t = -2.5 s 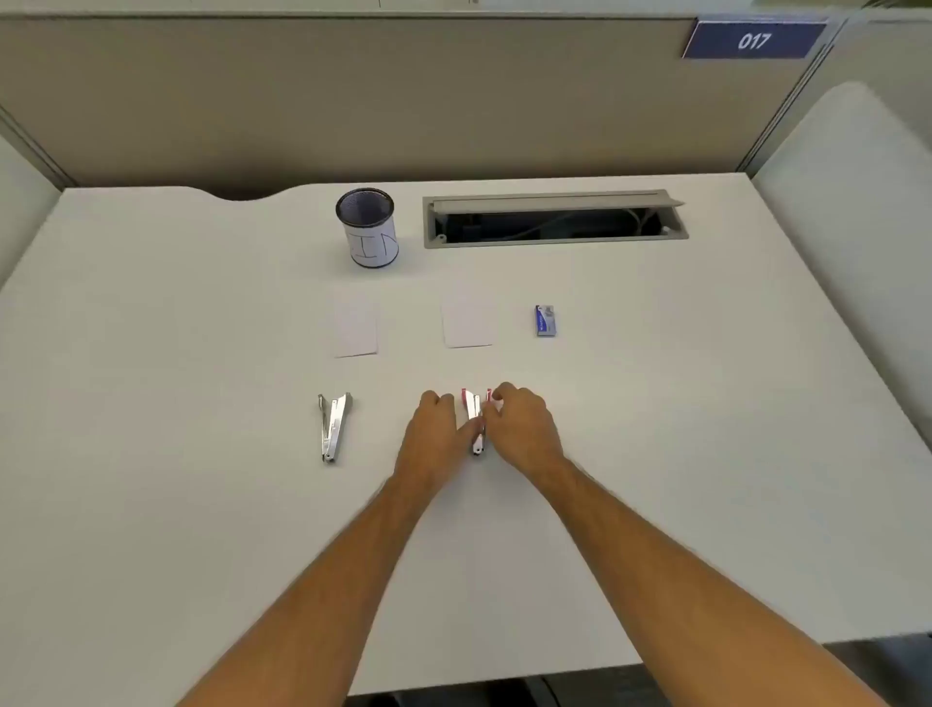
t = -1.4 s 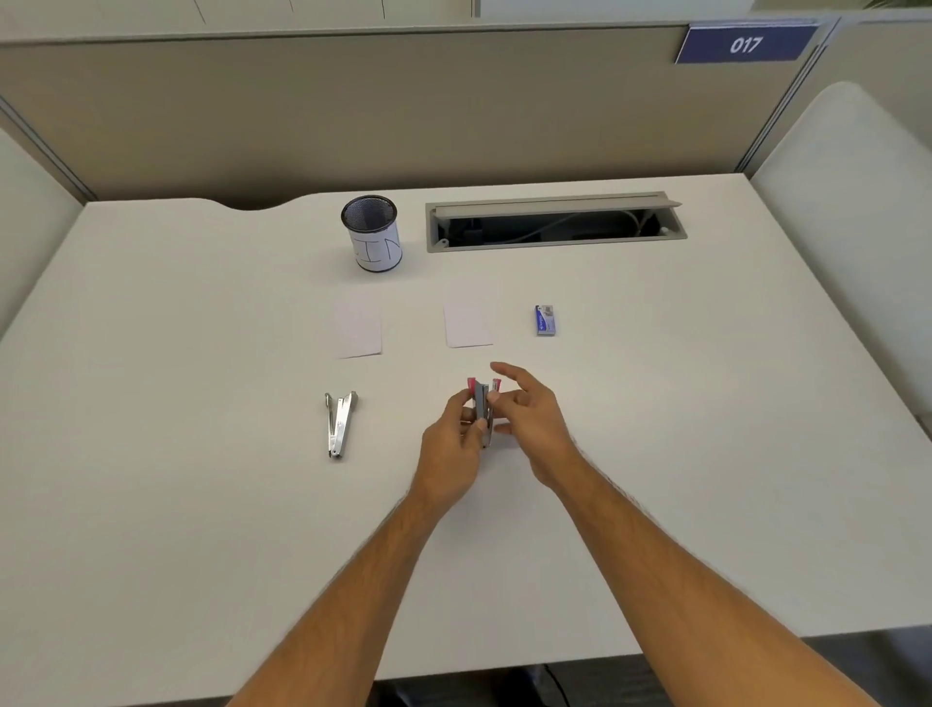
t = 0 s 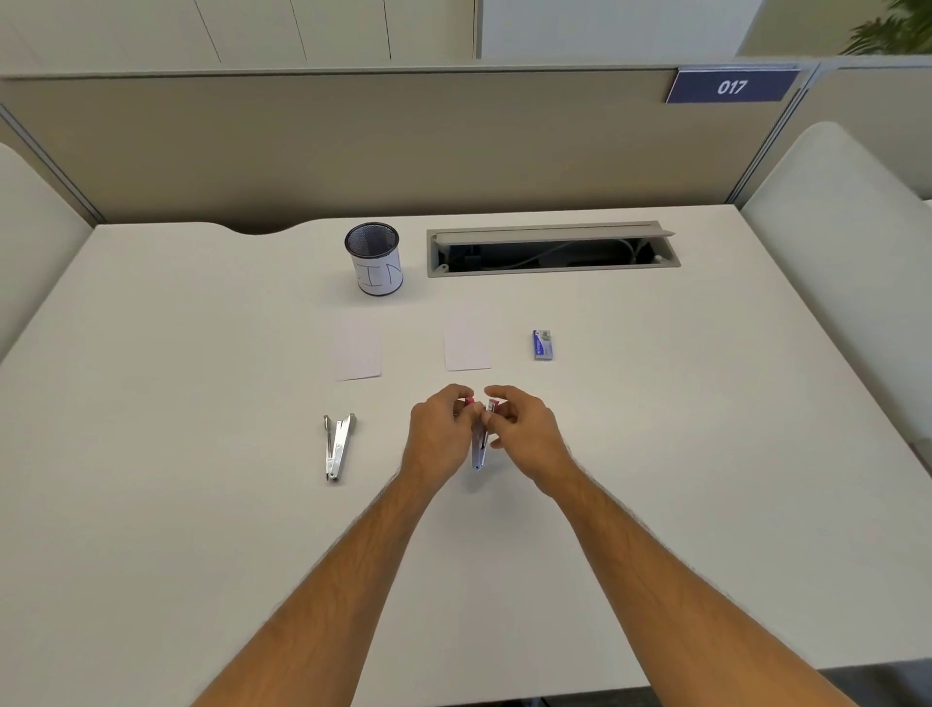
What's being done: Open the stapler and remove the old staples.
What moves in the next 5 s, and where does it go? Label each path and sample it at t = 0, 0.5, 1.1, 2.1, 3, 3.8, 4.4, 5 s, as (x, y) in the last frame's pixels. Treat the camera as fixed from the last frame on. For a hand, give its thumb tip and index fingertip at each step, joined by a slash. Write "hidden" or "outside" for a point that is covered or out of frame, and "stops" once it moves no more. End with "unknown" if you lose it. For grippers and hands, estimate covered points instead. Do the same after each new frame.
metal stapler with red tips: (481, 433) (484, 425) (485, 414) (487, 407) (502, 400) (484, 404) (469, 402) (467, 405)
left hand: (469, 400)/(469, 395) (472, 397)/(471, 396) (459, 441)/(446, 433) (486, 412)/(513, 369) (486, 404)/(480, 408) (488, 408)/(482, 425) (464, 407)/(463, 425) (466, 411)/(464, 422)
right hand: (487, 410)/(487, 389) (512, 405)/(499, 398) (543, 386)/(535, 374) (516, 380)/(504, 367) (532, 387)/(519, 379) (524, 371)/(510, 358) (479, 394)/(471, 399) (482, 399)/(472, 412)

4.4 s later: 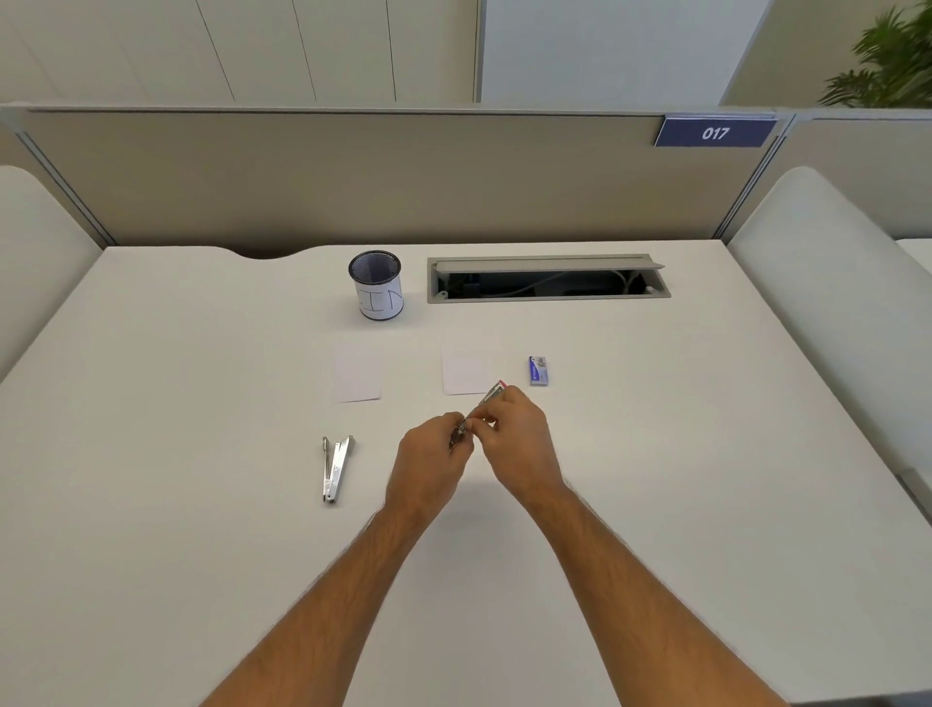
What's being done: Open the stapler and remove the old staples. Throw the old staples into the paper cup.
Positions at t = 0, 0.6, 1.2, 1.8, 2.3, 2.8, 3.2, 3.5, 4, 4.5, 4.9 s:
metal stapler with red tips: (466, 426) (465, 428) (467, 441) (482, 462) (475, 485) stops
short strip of old staples: hidden hidden (490, 419) (497, 416) (468, 359) (408, 277) (385, 266) hidden hidden hidden hidden
left hand: (462, 431)/(461, 449) (464, 434)/(461, 445) (466, 443)/(457, 455) (485, 460)/(470, 471) (428, 344)/(424, 357) (347, 263)/(348, 283) (343, 251)/(345, 268) (350, 259)/(353, 276) (400, 302)/(399, 320) (440, 358)/(438, 375) (508, 355)/(494, 354)
right hand: (477, 418)/(469, 422) (480, 423)/(470, 435) (500, 416)/(499, 422) (507, 412)/(500, 417) (478, 357)/(473, 362) (417, 276)/(414, 283) (397, 261)/(390, 268) (405, 260)/(402, 268) (495, 332)/(499, 319) (534, 368)/(546, 356) (519, 367)/(525, 359)

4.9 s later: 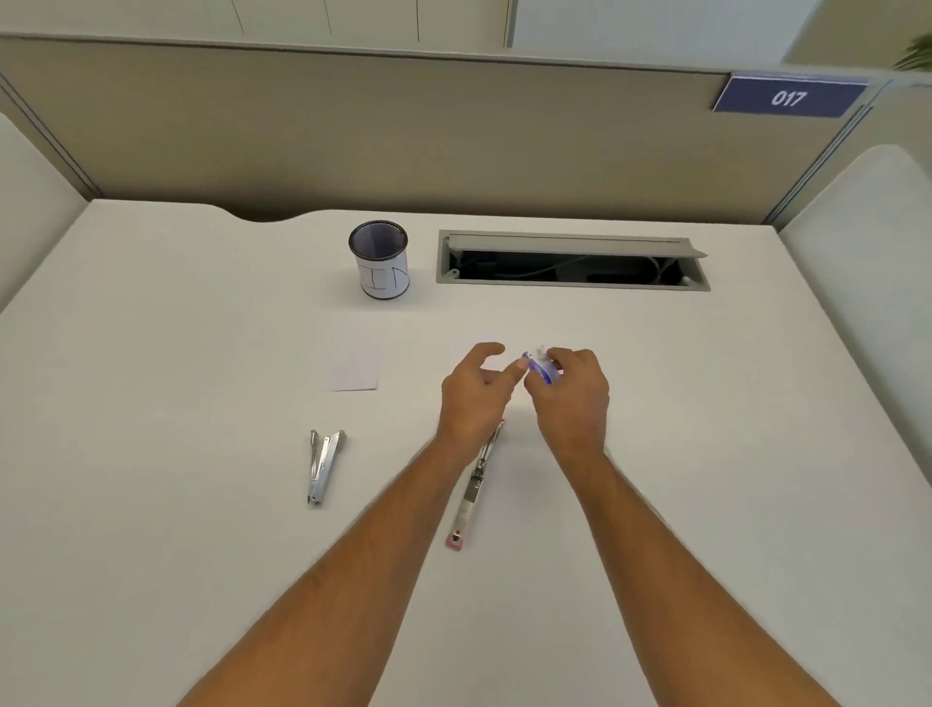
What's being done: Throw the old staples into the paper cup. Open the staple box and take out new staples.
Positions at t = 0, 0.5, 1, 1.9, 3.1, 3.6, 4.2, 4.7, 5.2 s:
small blue staple box: (542, 366) (542, 390) (542, 393) (539, 403) (537, 404) (540, 402) (539, 405) (545, 404) (550, 419)
left hand: (523, 357)/(507, 352) (532, 384)/(526, 391) (527, 383)/(522, 387) (526, 390)/(520, 395) (525, 393)/(521, 386) (533, 396)/(529, 388) (534, 401)/(534, 392) (543, 403)/(550, 394) (541, 420)/(539, 382)
right hand: (534, 369)/(543, 359) (544, 407)/(557, 379) (558, 417)/(564, 397) (578, 407)/(580, 408) (567, 429)/(559, 429) (567, 425)/(560, 423) (566, 425)/(559, 426) (564, 420)/(568, 423) (547, 444)/(551, 395)

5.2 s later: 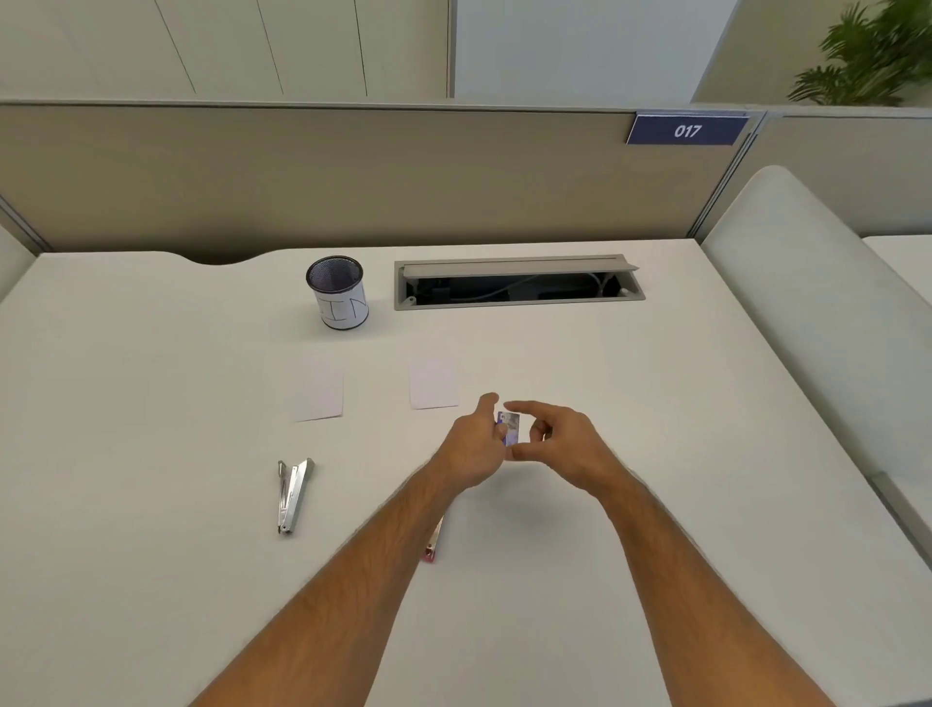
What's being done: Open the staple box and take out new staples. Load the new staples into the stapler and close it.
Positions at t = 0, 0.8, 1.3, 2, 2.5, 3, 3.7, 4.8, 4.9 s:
metal stapler with red tips: (435, 536) (435, 536) (435, 536) (435, 536) (435, 536) (441, 487) (426, 479) stops
small blue staple box: (508, 427) (526, 396) stops
strip of new staples: hidden hidden (498, 407) (436, 434) (451, 449) (466, 453) (453, 471) hidden hidden
left hand: (498, 427)/(494, 393) (501, 395)/(505, 387) (493, 409)/(496, 406) (433, 440)/(436, 450) (448, 456)/(453, 466) (461, 493)/(435, 480) (420, 474)/(426, 468) stops
right hand: (504, 448)/(504, 403) (521, 403)/(533, 385) (507, 372)/(485, 390) (441, 446)/(434, 432) (459, 454)/(455, 455) (469, 455)/(468, 455) (459, 465)/(455, 465) (457, 486)/(436, 474) (454, 487)/(436, 475)

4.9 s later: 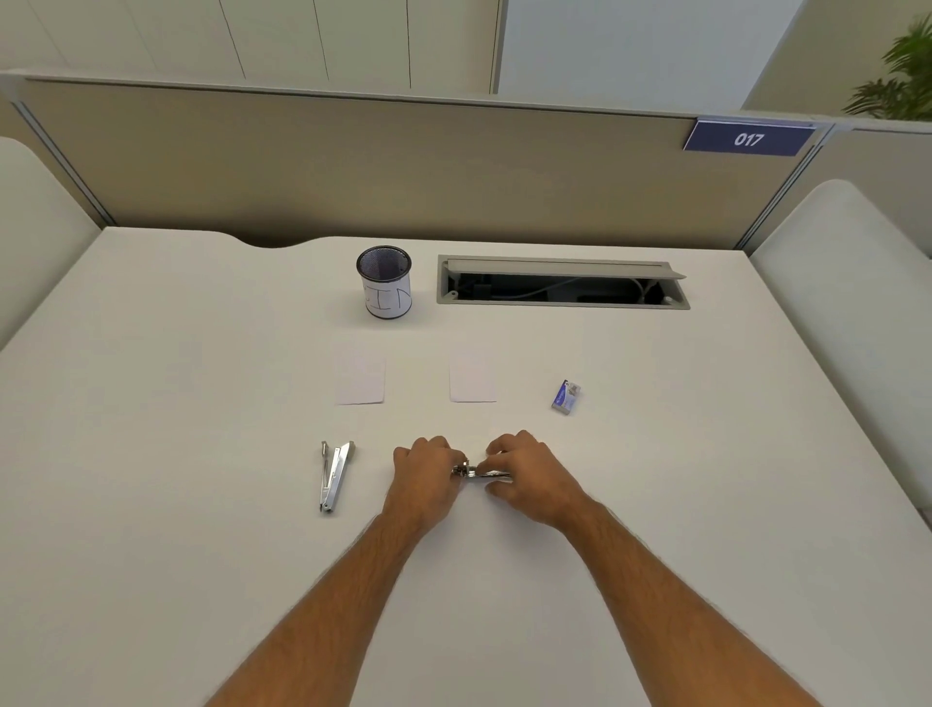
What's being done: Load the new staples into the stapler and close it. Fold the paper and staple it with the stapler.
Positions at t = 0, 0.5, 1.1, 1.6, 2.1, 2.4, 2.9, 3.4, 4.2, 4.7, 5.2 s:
metal stapler with red tips: (469, 472) (475, 471) (479, 475) (479, 478) (485, 473) (491, 464) (503, 446) (501, 436) (498, 445) (487, 464) (487, 479)
left hand: (458, 466)/(466, 462) (460, 473)/(467, 474) (475, 477)/(474, 481) (477, 482)/(472, 488) (474, 485)/(471, 496) (494, 475)/(481, 479) (483, 468)/(484, 427) (484, 450)/(491, 408) (461, 445)/(475, 404) (426, 430)/(435, 414) (456, 393)/(450, 366)
right hand: (491, 482)/(473, 468) (513, 471)/(508, 457) (484, 477)/(480, 480) (499, 460)/(494, 474) (502, 461)/(504, 453) (496, 459)/(498, 457) (508, 444)/(498, 429) (498, 457)/(493, 424) (491, 451)/(508, 466) (482, 468)/(495, 472) (473, 422)/(490, 401)

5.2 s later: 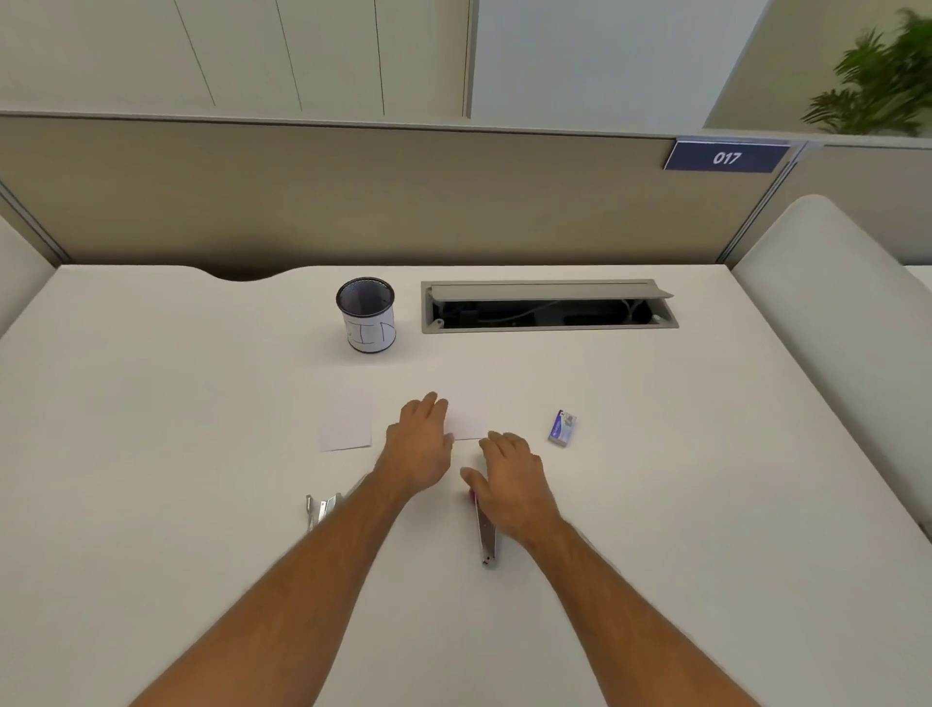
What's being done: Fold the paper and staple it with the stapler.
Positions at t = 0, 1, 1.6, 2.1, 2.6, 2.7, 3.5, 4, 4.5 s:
small white paper sheet: (465, 415) (479, 400) (490, 406) (483, 404) (467, 429) (465, 429) (477, 440) (480, 432) (479, 426)
left hand: (448, 432)/(440, 402) (478, 412)/(458, 377) (475, 412)/(464, 357) (477, 404)/(472, 408) (450, 414)/(443, 380) (448, 415)/(448, 388) (456, 416)/(466, 415) (482, 448)/(480, 454) (478, 441)/(478, 451)
right hand: (468, 463)/(484, 437) (481, 439)/(485, 408) (501, 390)/(511, 380) (493, 414)/(488, 403) (494, 434)/(476, 422) (498, 409)/(481, 412) (494, 439)/(496, 428) (497, 432)/(499, 421) (490, 438)/(499, 431)

